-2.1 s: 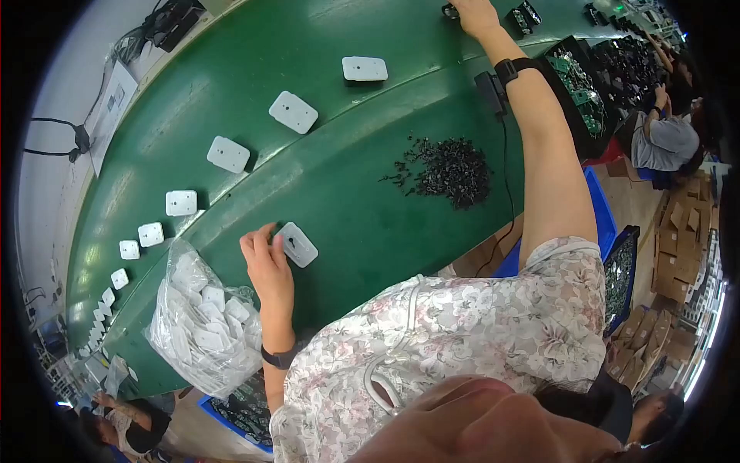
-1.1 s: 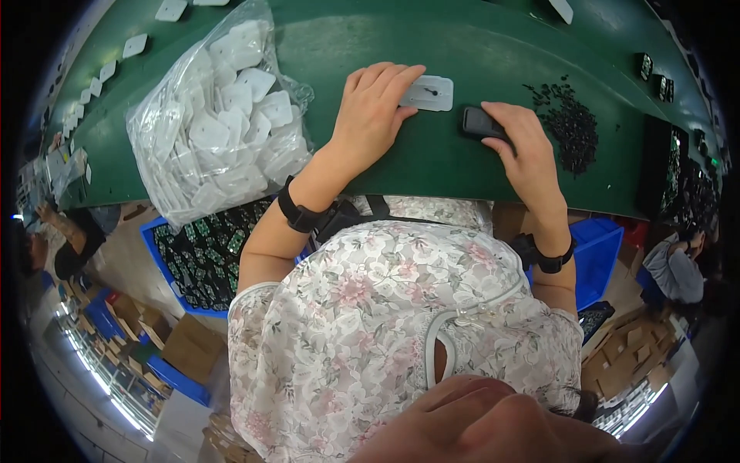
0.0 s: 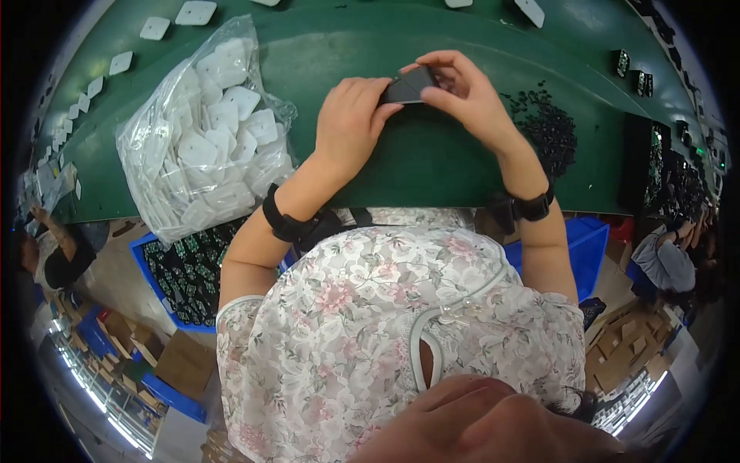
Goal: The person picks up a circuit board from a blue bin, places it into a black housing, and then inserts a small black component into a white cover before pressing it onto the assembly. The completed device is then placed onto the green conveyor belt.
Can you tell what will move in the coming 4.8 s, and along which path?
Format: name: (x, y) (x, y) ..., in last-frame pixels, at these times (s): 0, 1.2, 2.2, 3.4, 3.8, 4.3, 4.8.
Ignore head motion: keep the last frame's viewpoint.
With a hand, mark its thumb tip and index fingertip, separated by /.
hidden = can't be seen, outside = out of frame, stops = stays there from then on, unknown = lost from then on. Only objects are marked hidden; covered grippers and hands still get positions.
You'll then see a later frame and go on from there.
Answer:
white plastic cover: (407, 102) (552, 19) stops
black housing with circuit board: (409, 86) (441, 146) hidden hidden hidden hidden hidden
bunch of black housings with circuit boards: (410, 87) (410, 87) hidden (322, 199) (334, 195) stops
left hand: (395, 107)/(389, 79) (436, 305)/(429, 307) (331, 234)/(295, 240) (338, 232)/(283, 241) (346, 227)/(296, 237) (340, 224)/(300, 229) (345, 222)/(300, 225)
right hand: (423, 91)/(415, 61) outside (295, 200)/(278, 183) (308, 218)/(278, 203) (333, 204)/(309, 167) (332, 202)/(306, 169) (329, 202)/(304, 172)

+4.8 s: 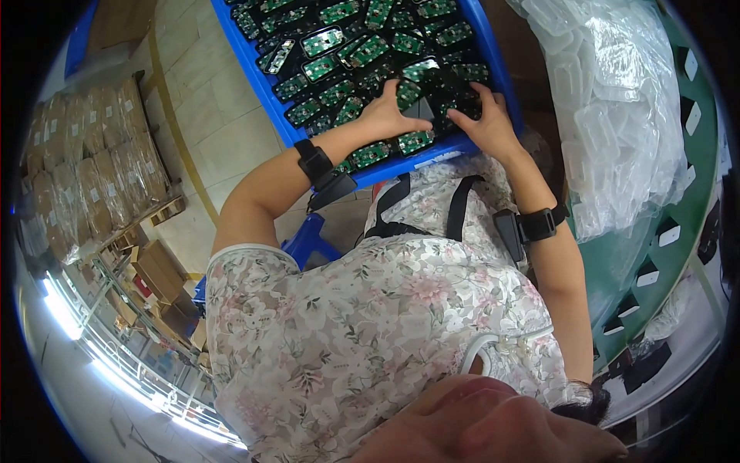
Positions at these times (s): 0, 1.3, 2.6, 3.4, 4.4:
bunch of black housings with circuit boards: (430, 104) (406, 58) (596, 341) (570, 312) hidden
left hand: (429, 134)/(397, 78) (378, 45)/(398, 47) (592, 341)/(600, 334) (593, 243)/(617, 251) (565, 43)/(587, 39)
right hand: (450, 112)/(474, 80) (395, 78)/(413, 31) (587, 337)/(597, 346) (551, 320)/(558, 342) (588, 299)/(589, 301)

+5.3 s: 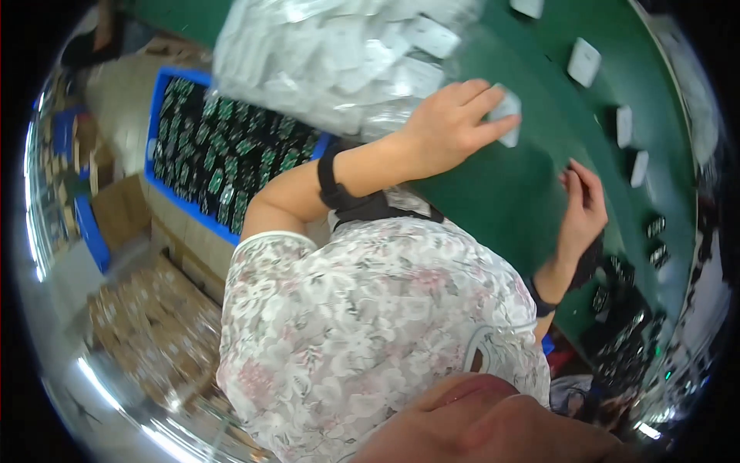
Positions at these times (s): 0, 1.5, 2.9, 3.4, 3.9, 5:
white plastic cover: (504, 116) (544, 152) (540, 167) (510, 132) (530, 155) hidden
black housing with circuit board: (656, 226) (656, 226) (656, 226) (655, 215) (572, 195) (528, 157)
left hand: (480, 128)/(514, 116) (525, 150)/(530, 136) (525, 140)/(534, 136) (522, 127)/(530, 101) (506, 149)/(541, 141) (489, 148)/(525, 145)
right hand: (573, 173)/(573, 160) (544, 164)/(548, 167) (548, 177)/(560, 170) (653, 203)/(662, 214) (564, 202)/(584, 192) (529, 178)/(535, 155)

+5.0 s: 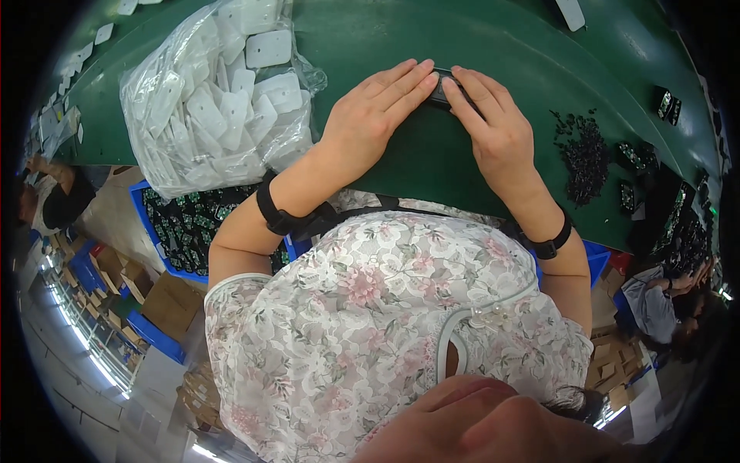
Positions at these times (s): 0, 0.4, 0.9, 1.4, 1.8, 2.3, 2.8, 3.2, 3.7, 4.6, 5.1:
white plastic cover: hidden hidden (620, 64) (626, 58) (616, 42) stops
black housing with circuit board: (442, 88) (473, 84) (565, 62) (614, 56) (601, 37) stops
white plastic cover: hidden hidden (267, 47) (271, 48) (271, 38) (441, 84) (475, 106) (472, 93) (473, 82) (471, 103) (472, 104)
small black component: hidden hidden hidden hidden hidden hidden (513, 90) (475, 90) (467, 84) (464, 103) (466, 102)
left hand: (398, 105)/(432, 77) (431, 96)/(446, 61) (488, 113)/(488, 89) (279, 70)/(279, 47) (253, 59)/(258, 31) (422, 90)/(424, 81) (463, 99)/(473, 89) (465, 91)/(471, 81) (455, 87)/(457, 79) (458, 105)/(452, 100) (444, 95)/(459, 89)
right hand: (464, 107)/(449, 81) (471, 90)/(473, 50) (610, 58)/(621, 44) (623, 49)/(623, 40) (631, 95)/(638, 87) (551, 108)/(555, 103) (525, 95)/(523, 89) (487, 94)/(489, 87) (479, 92)/(486, 92) (473, 109)/(486, 89) (476, 113)/(484, 97)

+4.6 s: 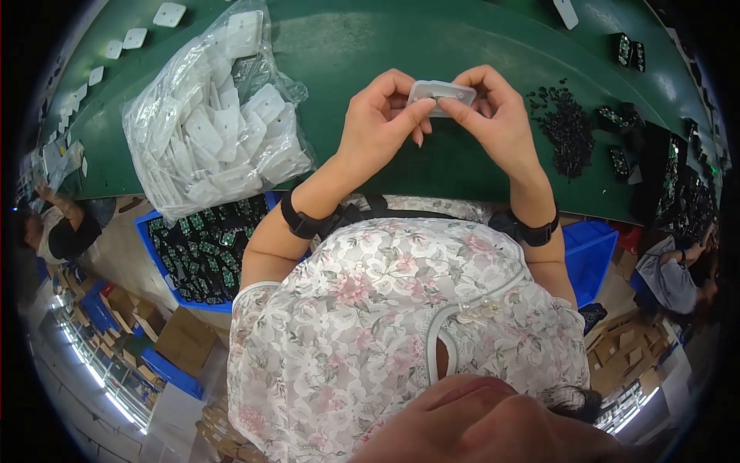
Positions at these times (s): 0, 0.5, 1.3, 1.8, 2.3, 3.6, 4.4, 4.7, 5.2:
white plastic cover: (442, 97) (448, 98) (380, 71) (385, 80) hidden outside outside stops
black housing with circuit board: (621, 49) (621, 49) (529, 45) (420, 81) (389, 79) hidden hidden hidden hidden
small black component: (435, 98) (438, 98) (376, 67) hidden hidden hidden hidden hidden hidden
white plastic cover: hidden hidden hidden hidden hidden hidden hidden (279, 72) (394, 95)
left hand: (429, 101)/(423, 98) (415, 95)/(430, 87) (389, 93)/(373, 53) (365, 89)/(375, 53) (361, 104)/(384, 71) (239, 138)/(227, 124) (248, 46)/(253, 16) (284, 80)/(273, 63) (395, 104)/(380, 90)
right hand: (445, 103)/(454, 83) (449, 107)/(455, 91) (525, 54)/(536, 28) (449, 90)/(444, 60) (420, 90)/(406, 66) outside outside (555, 58)/(547, 44) (553, 88)/(553, 78)

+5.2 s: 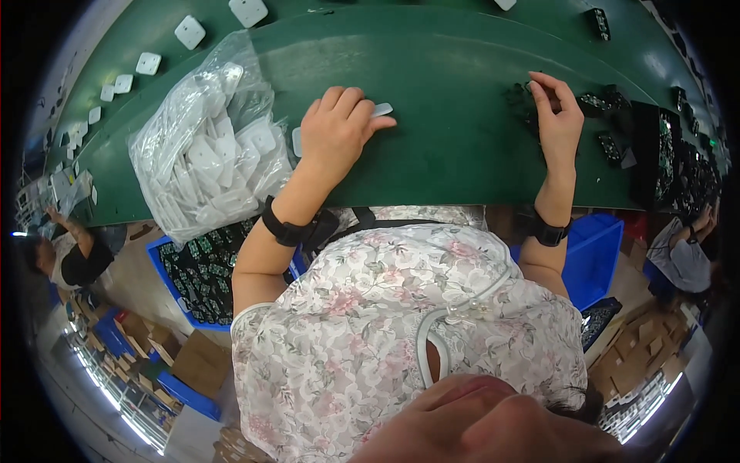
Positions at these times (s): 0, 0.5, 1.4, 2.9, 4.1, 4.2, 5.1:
white plastic cover: (379, 111) (375, 98) (421, 100) (426, 107) (390, 90) (390, 90) (424, 75)
black housing with circuit board: (599, 24) (599, 24) (599, 24) (599, 24) (394, 84) (392, 85) (394, 61)
left hand: (381, 120)/(365, 108) (372, 114)/(373, 92) (415, 103)/(422, 90) (401, 110)/(411, 106) (371, 101)/(381, 62) (370, 102)/(383, 64) (407, 89)/(393, 66)
right hand: (533, 84)/(532, 74) (512, 91)/(514, 86) (433, 99)/(434, 92) (436, 108)/(445, 98) (438, 94)/(421, 67) (437, 94)/(420, 67) (431, 73)/(428, 39)

